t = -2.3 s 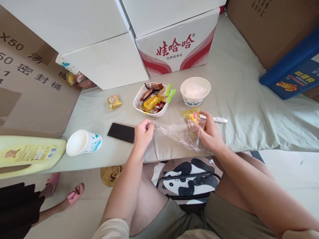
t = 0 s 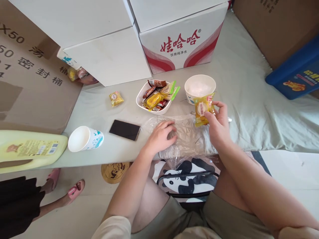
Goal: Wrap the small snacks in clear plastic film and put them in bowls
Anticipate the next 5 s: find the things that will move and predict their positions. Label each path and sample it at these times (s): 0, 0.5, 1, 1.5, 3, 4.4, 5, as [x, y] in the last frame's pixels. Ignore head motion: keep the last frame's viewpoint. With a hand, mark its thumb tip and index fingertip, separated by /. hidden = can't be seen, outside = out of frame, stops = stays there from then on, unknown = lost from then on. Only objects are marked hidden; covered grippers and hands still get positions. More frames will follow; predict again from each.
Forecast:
yellow snack packet: [203, 110] [170, 102] [161, 105] stops
clear plastic film sheet: [182, 139] [179, 146] [178, 149] [186, 138] [177, 134] [170, 128] [174, 131]
left hand: [175, 136]/[176, 132] [174, 136]/[176, 132] [172, 136]/[177, 126] [172, 138]/[176, 127] [170, 155]/[174, 153] [154, 127]/[157, 129] [165, 141]/[164, 146]
right hand: [203, 112]/[209, 103] [171, 105]/[173, 98] [163, 117]/[158, 107] [159, 110]/[156, 102] [190, 123]/[186, 119] [185, 138]/[183, 140] [190, 128]/[193, 135]

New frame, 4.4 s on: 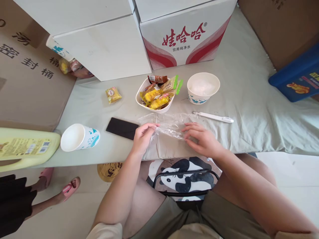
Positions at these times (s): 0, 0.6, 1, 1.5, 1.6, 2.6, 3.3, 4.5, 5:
clear plastic film sheet: [170, 127] [175, 131] [174, 130] [178, 126] [178, 126] [181, 122] [174, 125] [176, 142] [194, 172]
left hand: [154, 127]/[157, 128] [165, 141]/[164, 147] [166, 142]/[164, 144] [161, 138]/[162, 132] [161, 140]/[164, 131] [160, 139]/[165, 128] [149, 124]/[153, 129] [148, 124]/[150, 118] [165, 126]/[170, 125]
right hand: [186, 139]/[185, 141] [191, 128]/[194, 135] [192, 127]/[194, 133] [200, 119]/[203, 126] [201, 118]/[204, 126] [207, 113]/[209, 122] [194, 126]/[199, 111] [191, 140]/[186, 128] [185, 140]/[180, 127]

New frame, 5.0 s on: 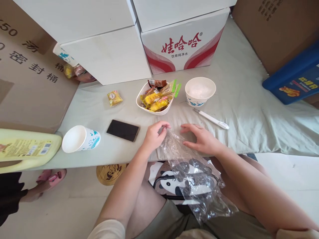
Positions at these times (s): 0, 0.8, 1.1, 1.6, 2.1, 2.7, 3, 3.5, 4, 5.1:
clear plastic film sheet: [192, 173] [183, 143] [183, 143] [181, 142] [183, 148] [180, 143] [182, 137] [185, 129] [184, 136] [164, 107]
left hand: [164, 128]/[169, 127] [171, 128]/[172, 122] [178, 133]/[175, 126] [178, 132]/[177, 129] [178, 134]/[177, 129] [168, 127]/[169, 132] [175, 131]/[169, 117] [179, 131]/[180, 128] [167, 122]/[170, 131] [162, 104]/[156, 104]
right hand: [184, 141]/[179, 129] [187, 129]/[186, 129] [186, 130]/[187, 127] [184, 131]/[184, 131] [187, 130]/[185, 126] [192, 124]/[187, 115] [188, 127]/[191, 112] [190, 127]/[188, 126] [202, 124]/[195, 132] [202, 116]/[199, 117]

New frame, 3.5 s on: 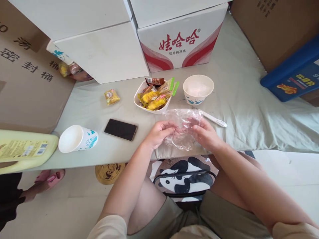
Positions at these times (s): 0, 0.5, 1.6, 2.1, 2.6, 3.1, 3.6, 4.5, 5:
clear plastic film sheet: [182, 127] [181, 134] [161, 106] [202, 67] [200, 89] stops
white craft knife: [211, 118] [211, 118] [211, 118] [211, 118] [211, 118] [211, 118] [211, 118] [211, 118] [220, 121]
yellow snack packet: [112, 97] [112, 97] [112, 97] [112, 97] [112, 97] [113, 96] [114, 94] [186, 121] [186, 124]
clear plastic film sheet: [112, 98] [112, 98] [112, 98] [112, 98] [112, 98] [113, 97] [115, 95] [189, 124] [187, 125]
left hand: [177, 130]/[178, 127] [164, 121]/[168, 130] [159, 102]/[153, 103] [201, 72]/[202, 67] [202, 87]/[207, 85] [141, 58]/[145, 60] [123, 96]/[115, 91] [185, 124]/[185, 113] [187, 124]/[180, 113]
right hand: [188, 125]/[186, 125] [199, 122]/[193, 130] [199, 115]/[196, 115] [197, 115]/[194, 116] [193, 115]/[191, 116] [185, 120]/[183, 123] [175, 127]/[174, 128] unknown

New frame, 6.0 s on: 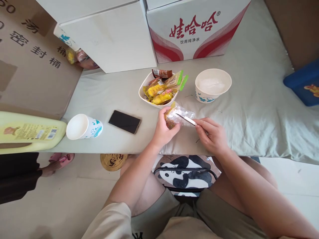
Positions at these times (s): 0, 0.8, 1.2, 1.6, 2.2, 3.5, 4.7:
white craft knife: [193, 123] [209, 116] [212, 114] stops
yellow snack packet: [175, 116] [182, 120] [183, 129] [195, 122] [191, 121] [189, 122] [185, 126]
clear plastic film sheet: [179, 116] [184, 120] [178, 124] [184, 120] [186, 122] [187, 123] [182, 135]
left hand: [181, 125]/[170, 109] [184, 127]/[176, 114] [171, 117]/[168, 113] [166, 119]/[163, 111] [182, 129]/[182, 121] [176, 124]/[176, 117] [173, 124]/[174, 124]
right hand: [197, 125]/[189, 122] [207, 117]/[204, 112] [192, 127]/[186, 118] [211, 119]/[208, 118] [204, 123]/[196, 120] [209, 125]/[204, 120] [199, 128]/[197, 130]

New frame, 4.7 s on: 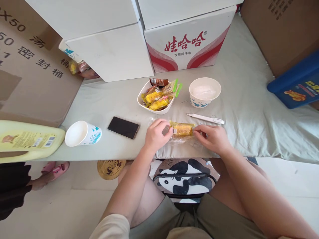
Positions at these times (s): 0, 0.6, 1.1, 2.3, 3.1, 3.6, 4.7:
clear plastic film sheet: [179, 138] [181, 143] [181, 145] [179, 140] [177, 142] [168, 141] [166, 148]
left hand: [171, 129]/[171, 128] [174, 136]/[175, 121] [179, 138]/[177, 121] [177, 130]/[172, 121] [172, 129]/[169, 130] [163, 127]/[158, 133] [167, 128]/[161, 130]
right hand: [195, 132]/[194, 134] [191, 135]/[189, 130] [189, 137]/[185, 124] [187, 134]/[187, 120] [185, 135]/[182, 125] [178, 138]/[177, 127] [181, 130]/[176, 125]

